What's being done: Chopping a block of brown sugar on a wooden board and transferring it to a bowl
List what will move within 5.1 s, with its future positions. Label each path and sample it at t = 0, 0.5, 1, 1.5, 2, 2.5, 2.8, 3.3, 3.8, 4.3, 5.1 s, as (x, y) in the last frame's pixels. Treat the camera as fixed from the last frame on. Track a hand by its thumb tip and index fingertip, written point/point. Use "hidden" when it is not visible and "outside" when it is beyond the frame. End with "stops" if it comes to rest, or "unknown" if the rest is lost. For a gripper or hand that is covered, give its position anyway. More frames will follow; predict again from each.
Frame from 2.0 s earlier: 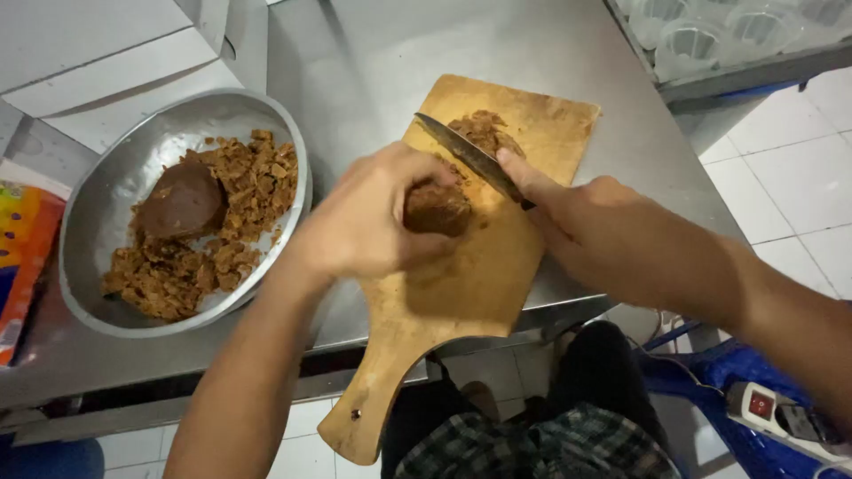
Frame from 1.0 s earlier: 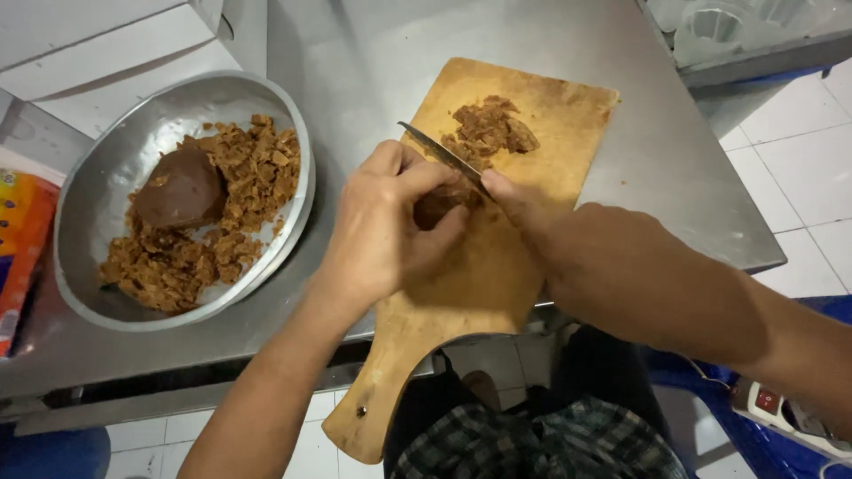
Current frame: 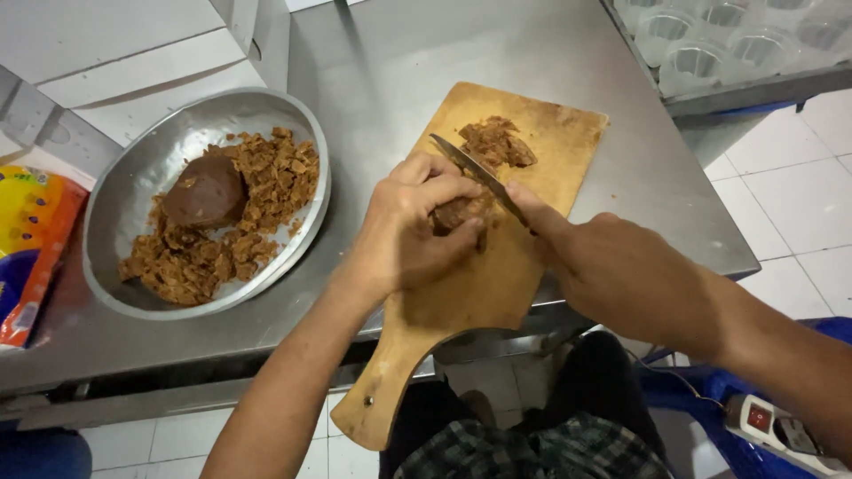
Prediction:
kitchen knife with black handle: (495, 188) (496, 182) (487, 182) (501, 168) (479, 181) (473, 176) (476, 186) (481, 188) (484, 196) (507, 166) (521, 153)
small block of brown sugar: (459, 213) (459, 207) (461, 208) (446, 208) (448, 207) (446, 207) (446, 208) (444, 204) (448, 204) (443, 216) (435, 235)
left hand: (476, 219)/(481, 191) (475, 211)/(477, 195) (473, 215)/(461, 212) (458, 210)/(466, 183) (467, 209)/(468, 186) (459, 207)/(464, 189) (461, 211)/(462, 186) (462, 208)/(456, 181) (461, 213)/(450, 200) (430, 211)/(425, 202) (469, 172)/(462, 166)
right hand: (560, 262)/(512, 192) (527, 239)/(512, 176) (547, 272)/(507, 183) (544, 220)/(519, 156) (545, 263)/(491, 185) (558, 275)/(496, 182) (558, 261)/(490, 182) (536, 265)/(499, 187) (532, 237)/(489, 192) (562, 216)/(522, 152) (558, 204)/(534, 154)

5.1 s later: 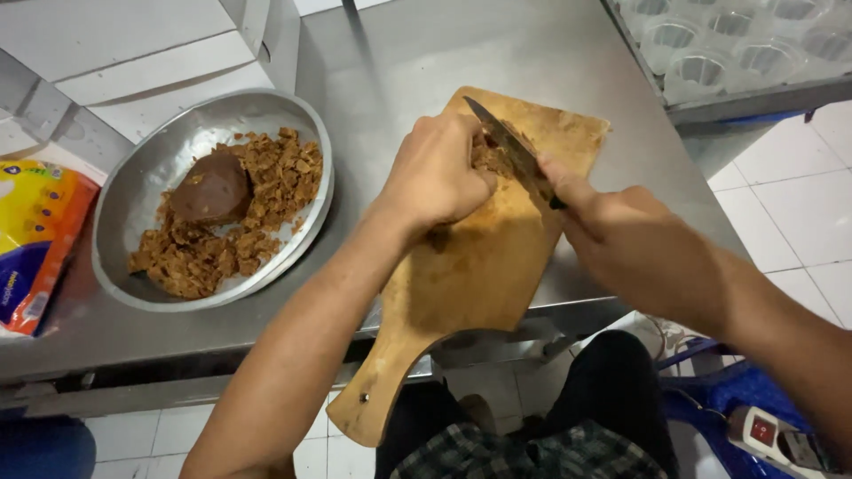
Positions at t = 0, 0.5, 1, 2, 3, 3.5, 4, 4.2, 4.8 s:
kitchen knife with black handle: (523, 158) (542, 125) (540, 158) (522, 158) (520, 157) (499, 176) (488, 179) (492, 180) (480, 187)
small block of brown sugar: (438, 236) (438, 236) (438, 236) (438, 236) (438, 236) (438, 236) (438, 236) (422, 213) (427, 196)
small pile of chopped brown sugar: (495, 154) (497, 146) (510, 148) (482, 157) (490, 161) (489, 149) (483, 157) (474, 164) (477, 158)
left hand: (471, 176)/(465, 170) (456, 150)/(462, 131) (501, 162)/(483, 170) (466, 180)/(474, 156) (457, 164)/(450, 171) (470, 186)/(460, 185) (461, 184)/(461, 159) (435, 210)/(417, 178) (443, 210)/(441, 172)
right hand: (558, 209)/(536, 159) (590, 173)/(525, 117) (579, 202)/(538, 156) (561, 200)/(533, 154) (547, 191)/(516, 174) (558, 233)/(502, 171) (516, 239)/(496, 190) (531, 222)/(493, 168) (519, 234)/(477, 196)

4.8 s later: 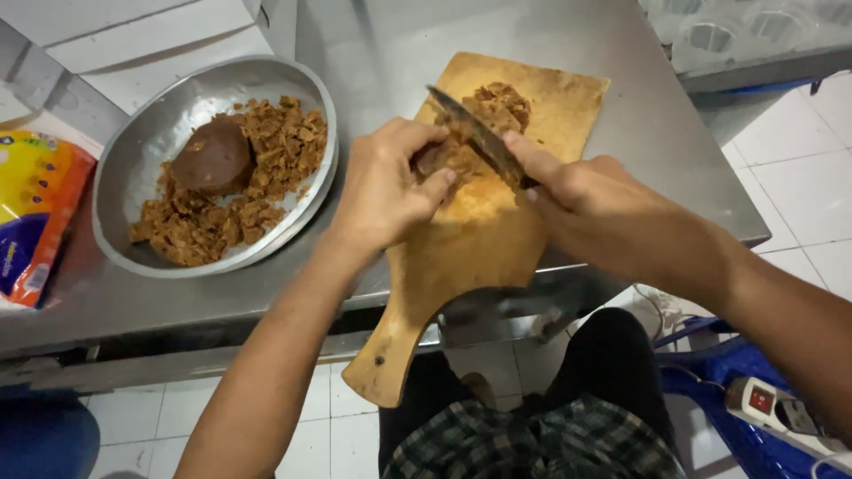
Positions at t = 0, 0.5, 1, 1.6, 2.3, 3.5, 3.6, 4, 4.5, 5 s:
kitchen knife with black handle: (493, 146) (486, 138) (495, 133) (490, 140) (491, 150) (496, 150) (491, 162) (492, 168) (486, 165) (484, 164)
small block of brown sugar: (437, 158) (444, 152) (447, 158) (448, 161) (448, 161) (457, 166) stops
left hand: (451, 175)/(449, 137) (457, 167)/(455, 141) (463, 165)/(462, 137) (463, 164)/(465, 139) (460, 169)/(458, 141) (467, 170)/(461, 153) (465, 169)/(457, 158) (457, 178)/(458, 153) (470, 170)/(461, 155) (456, 172)/(462, 147)
right hand: (533, 193)/(488, 158) (536, 212)/(508, 135) (542, 185)/(517, 122) (542, 194)/(506, 135) (545, 209)/(512, 142) (537, 198)/(509, 145) (534, 226)/(511, 160) (537, 218)/(490, 161) (548, 255)/(498, 164) (550, 246)/(504, 164)

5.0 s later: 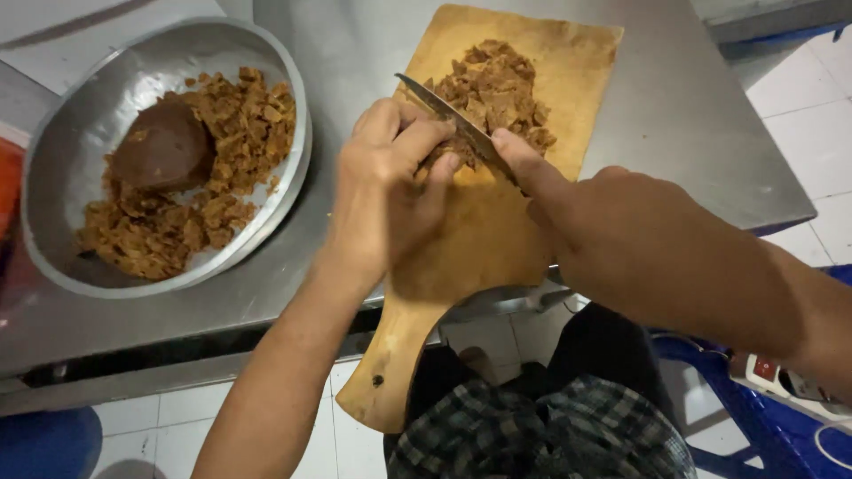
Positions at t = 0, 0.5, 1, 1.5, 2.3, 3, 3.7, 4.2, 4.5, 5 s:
kitchen knife with black handle: (479, 142) (494, 127) (484, 147) (468, 138) (469, 151) (470, 155) (464, 152) (477, 147) (461, 160) (504, 176)
left hand: (448, 154)/(453, 125) (454, 150)/(450, 131) (443, 155)/(451, 138) (446, 147)/(440, 147) (432, 159)/(436, 156) (427, 158)/(435, 152) (421, 152)/(436, 160) (415, 163)/(429, 157) (405, 172)/(428, 166) (422, 150)/(431, 132)
right hand: (558, 235)/(502, 141) (540, 178)/(509, 108) (534, 200)/(491, 145) (544, 241)/(486, 139) (533, 257)/(485, 143) (541, 248)/(483, 145) (568, 244)/(484, 143) (532, 208)/(493, 132) (537, 259)/(480, 154) (563, 230)/(542, 157)

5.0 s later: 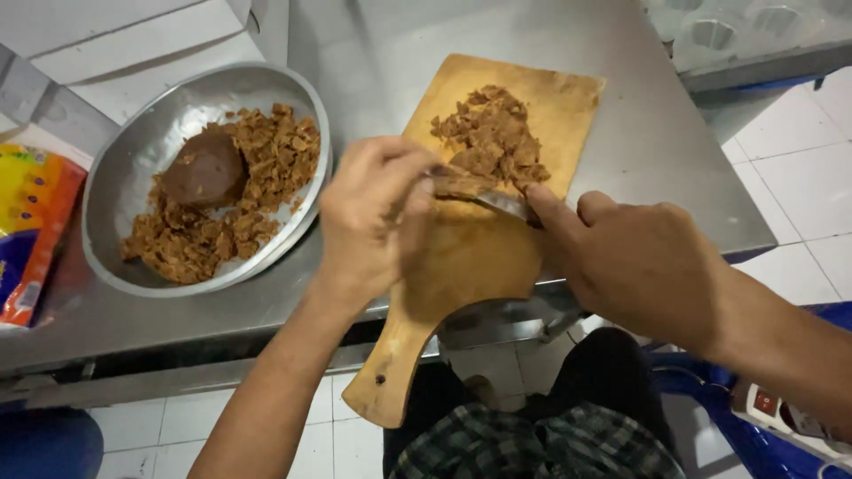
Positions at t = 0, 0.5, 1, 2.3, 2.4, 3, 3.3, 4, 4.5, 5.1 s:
kitchen knife with black handle: (503, 202) (518, 208) (614, 116) (539, 146) (540, 146) (528, 152) (504, 154) (485, 160) (485, 152) (486, 168)
small pile of chopped brown sugar: (491, 136) (491, 136) (517, 151) (459, 147) (461, 148) (459, 146) (458, 144) (455, 142) (455, 142) (463, 140)
left hand: (430, 177)/(438, 162) (472, 221)/(477, 161) (566, 191)/(556, 113) (439, 161)/(445, 126) (442, 169)/(451, 132) (454, 172)/(456, 123) (445, 166)/(455, 132) (456, 184)/(441, 148) (436, 181)/(436, 168) (435, 176)/(431, 175)
right hand: (556, 252)/(537, 187) (605, 252)/(557, 199) (662, 180)/(641, 138) (607, 208)/(557, 138) (608, 210)/(560, 139) (588, 213)/(550, 144) (565, 207)/(519, 149) (579, 244)/(513, 165) (554, 216)/(511, 155) (544, 229)/(504, 160)

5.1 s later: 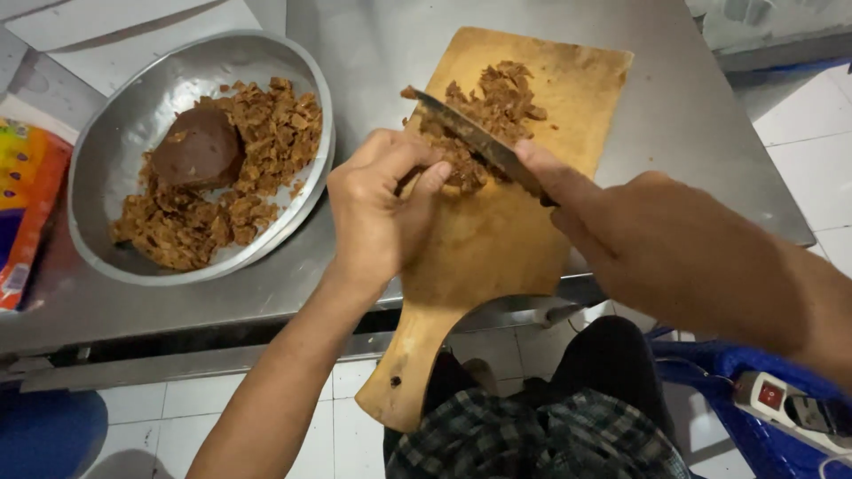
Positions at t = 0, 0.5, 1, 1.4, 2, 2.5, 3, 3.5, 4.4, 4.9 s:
kitchen knife with black handle: (501, 156) (492, 178) (481, 189) (518, 152) (497, 166) (524, 137) (529, 128) (520, 128) (484, 164) (498, 153)
small pile of chopped brown sugar: (478, 125) (481, 127) (479, 125) (484, 127) (487, 125) (486, 141) (484, 136) (482, 139) (485, 133) (486, 131)
left hand: (445, 163)/(441, 162) (437, 174)/(438, 174) (433, 178)/(437, 182) (465, 156)/(466, 128) (462, 182)/(463, 169) (476, 185)/(469, 138) (465, 186)/(465, 138) (468, 182)/(464, 125) (476, 173)/(448, 136) (455, 161)/(454, 146)
right hand: (561, 222)/(520, 147) (555, 221)/(510, 164) (548, 259)/(491, 181) (569, 238)/(528, 145) (581, 263)/(518, 162) (582, 192)/(543, 119) (582, 183)/(531, 121) (607, 209)/(527, 116) (529, 295)/(502, 159) (583, 253)/(517, 151)

